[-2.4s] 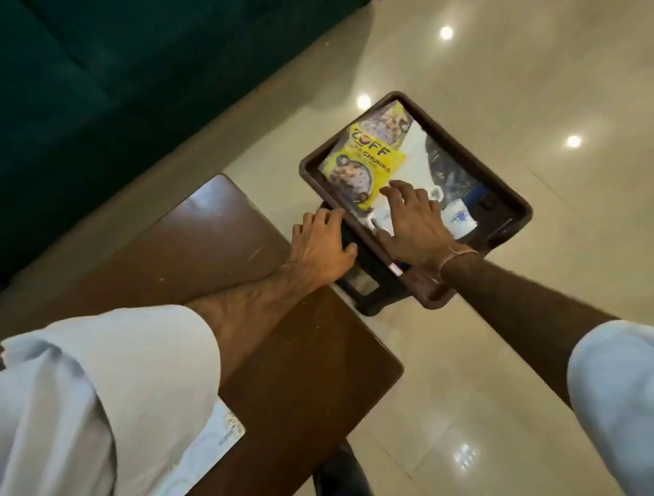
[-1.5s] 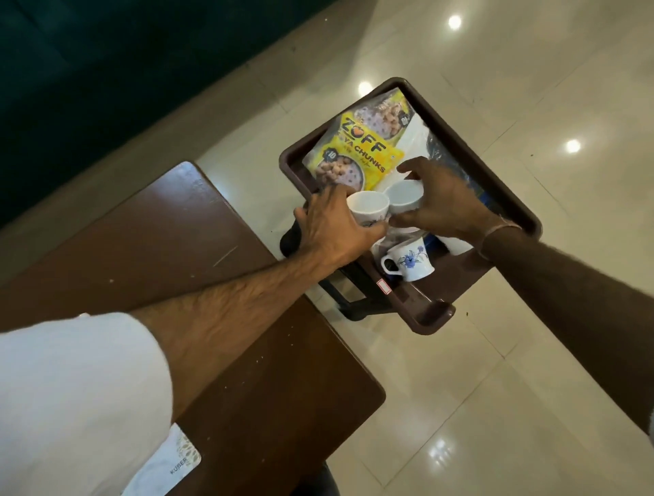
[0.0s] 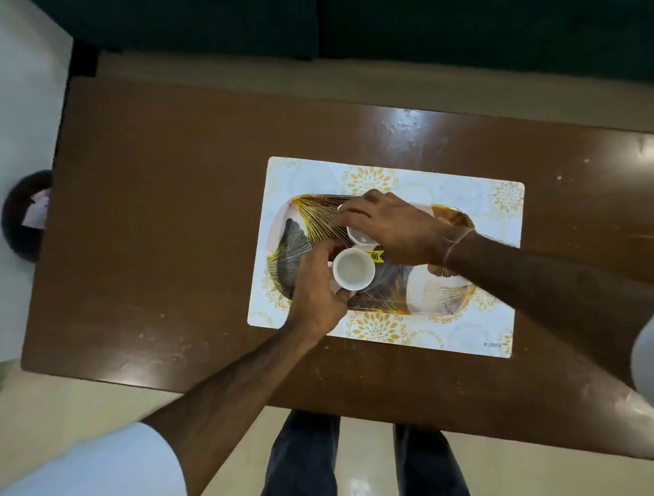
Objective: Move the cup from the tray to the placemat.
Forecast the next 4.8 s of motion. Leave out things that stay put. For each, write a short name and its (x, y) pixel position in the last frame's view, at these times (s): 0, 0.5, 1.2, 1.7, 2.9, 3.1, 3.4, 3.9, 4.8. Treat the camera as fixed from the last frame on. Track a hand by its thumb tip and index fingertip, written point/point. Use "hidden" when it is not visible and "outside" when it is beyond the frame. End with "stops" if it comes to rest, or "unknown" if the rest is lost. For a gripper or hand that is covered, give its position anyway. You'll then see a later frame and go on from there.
white cup with blue flowers: (354, 270) (357, 269) hidden hidden hidden hidden (370, 257) stops
white cup with blue flowers: outside outside outside outside outside outside (560, 254) (438, 243) (415, 237)
white cup with blue flowers: outside outside outside outside outside outside (631, 279) (451, 281) (397, 275)
left hand: (359, 290)/(341, 245) (359, 294)/(336, 248) (434, 233)/(424, 194) outside outside outside (536, 273)/(584, 240) (424, 250)/(452, 242) (405, 231)/(449, 227)
right hand: (379, 248)/(336, 219) (377, 259)/(333, 197) (460, 227)/(457, 170) outside outside outside (590, 296)/(639, 260) (425, 290)/(467, 256) (368, 283)/(416, 270)

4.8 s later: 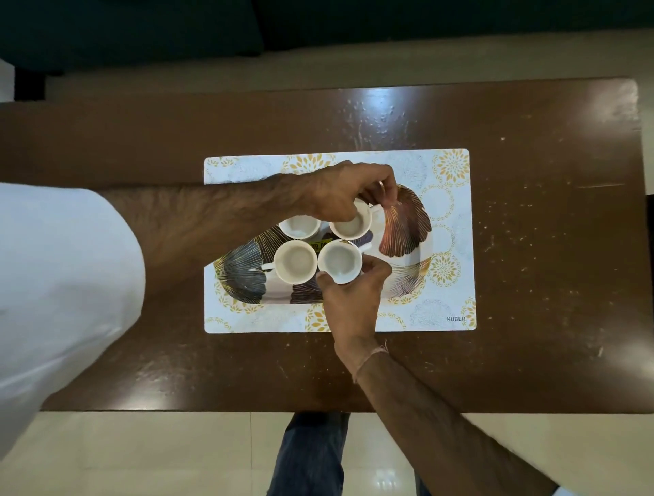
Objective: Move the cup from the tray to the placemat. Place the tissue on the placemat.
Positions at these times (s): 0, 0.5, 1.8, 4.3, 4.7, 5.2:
left hand: (340, 214)/(386, 204) (331, 214)/(374, 200) (431, 173)/(433, 151) outside outside outside
right hand: (314, 274)/(361, 253) (349, 260)/(388, 241) (462, 186)/(469, 161) outside outside outside

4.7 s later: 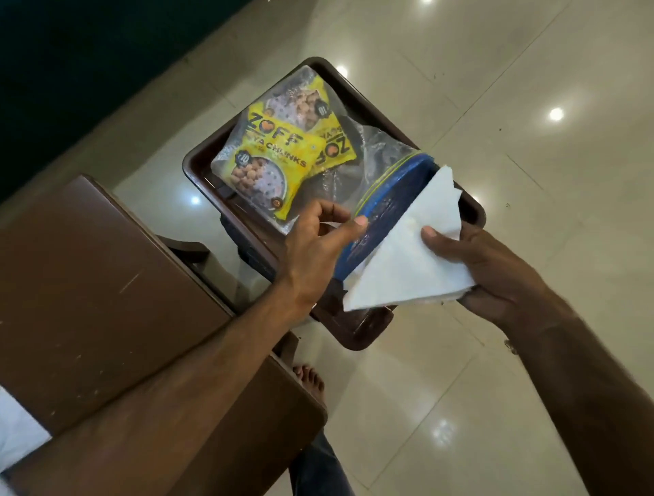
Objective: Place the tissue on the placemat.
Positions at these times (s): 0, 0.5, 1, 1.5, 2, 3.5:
white folded tissue: (414, 258) (278, 348) outside outside outside outside
left hand: (365, 221)/(353, 218) (288, 351)/(292, 310) (82, 448)/(95, 429) outside outside outside
right hand: (424, 233)/(406, 221) (292, 312)/(328, 216) (97, 434)/(110, 409) outside outside outside

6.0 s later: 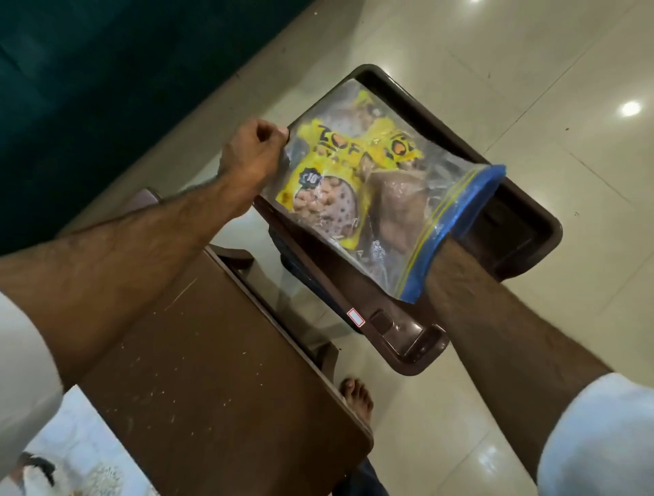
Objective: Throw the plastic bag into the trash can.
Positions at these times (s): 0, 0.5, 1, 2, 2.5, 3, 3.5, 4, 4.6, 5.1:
clear plastic zip bag: (378, 189) (299, 187) (243, 181) hidden hidden hidden hidden hidden outside outside
left hand: (287, 125)/(283, 136) (212, 150)/(210, 157) (234, 200)/(230, 199) unknown

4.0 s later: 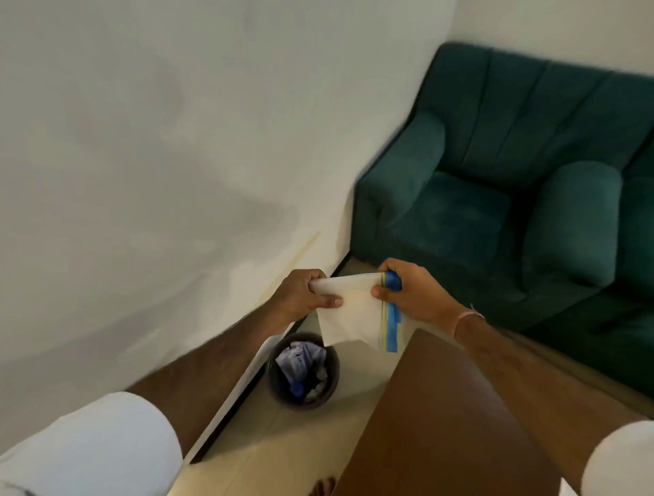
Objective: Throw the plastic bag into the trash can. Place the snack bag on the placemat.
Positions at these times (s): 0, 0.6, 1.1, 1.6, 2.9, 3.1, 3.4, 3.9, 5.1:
clear plastic zip bag: (358, 310) (295, 375) (297, 384) (294, 365) hidden hidden hidden hidden hidden
left hand: (341, 308)/(328, 299) (292, 386)/(291, 372) (295, 394)/(293, 381) (295, 329)/(290, 305) unknown
right hand: (373, 293)/(382, 286) (301, 371)/(299, 363) (306, 395)/(300, 369) (306, 331)/(309, 307) unknown

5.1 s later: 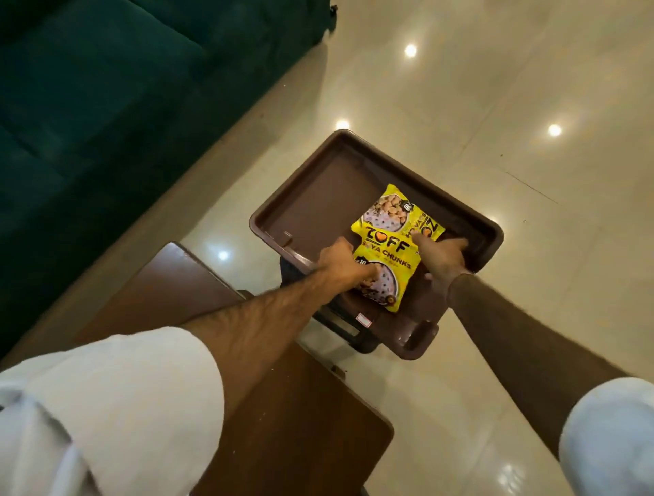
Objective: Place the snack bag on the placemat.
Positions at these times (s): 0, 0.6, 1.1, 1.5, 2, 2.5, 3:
yellow Zoff snack bag: (382, 264) (366, 256) (133, 355) outside outside outside outside
yellow Zoff snack bag: (403, 217) (400, 203) (249, 282) (111, 474) outside outside outside
left hand: (379, 269)/(351, 252) (359, 271)/(354, 251) (133, 377)/(137, 352) outside outside outside outside
right hand: (412, 232)/(450, 242) (409, 216)/(409, 202) (265, 260)/(248, 258) (108, 441)/(95, 455) outside outside outside

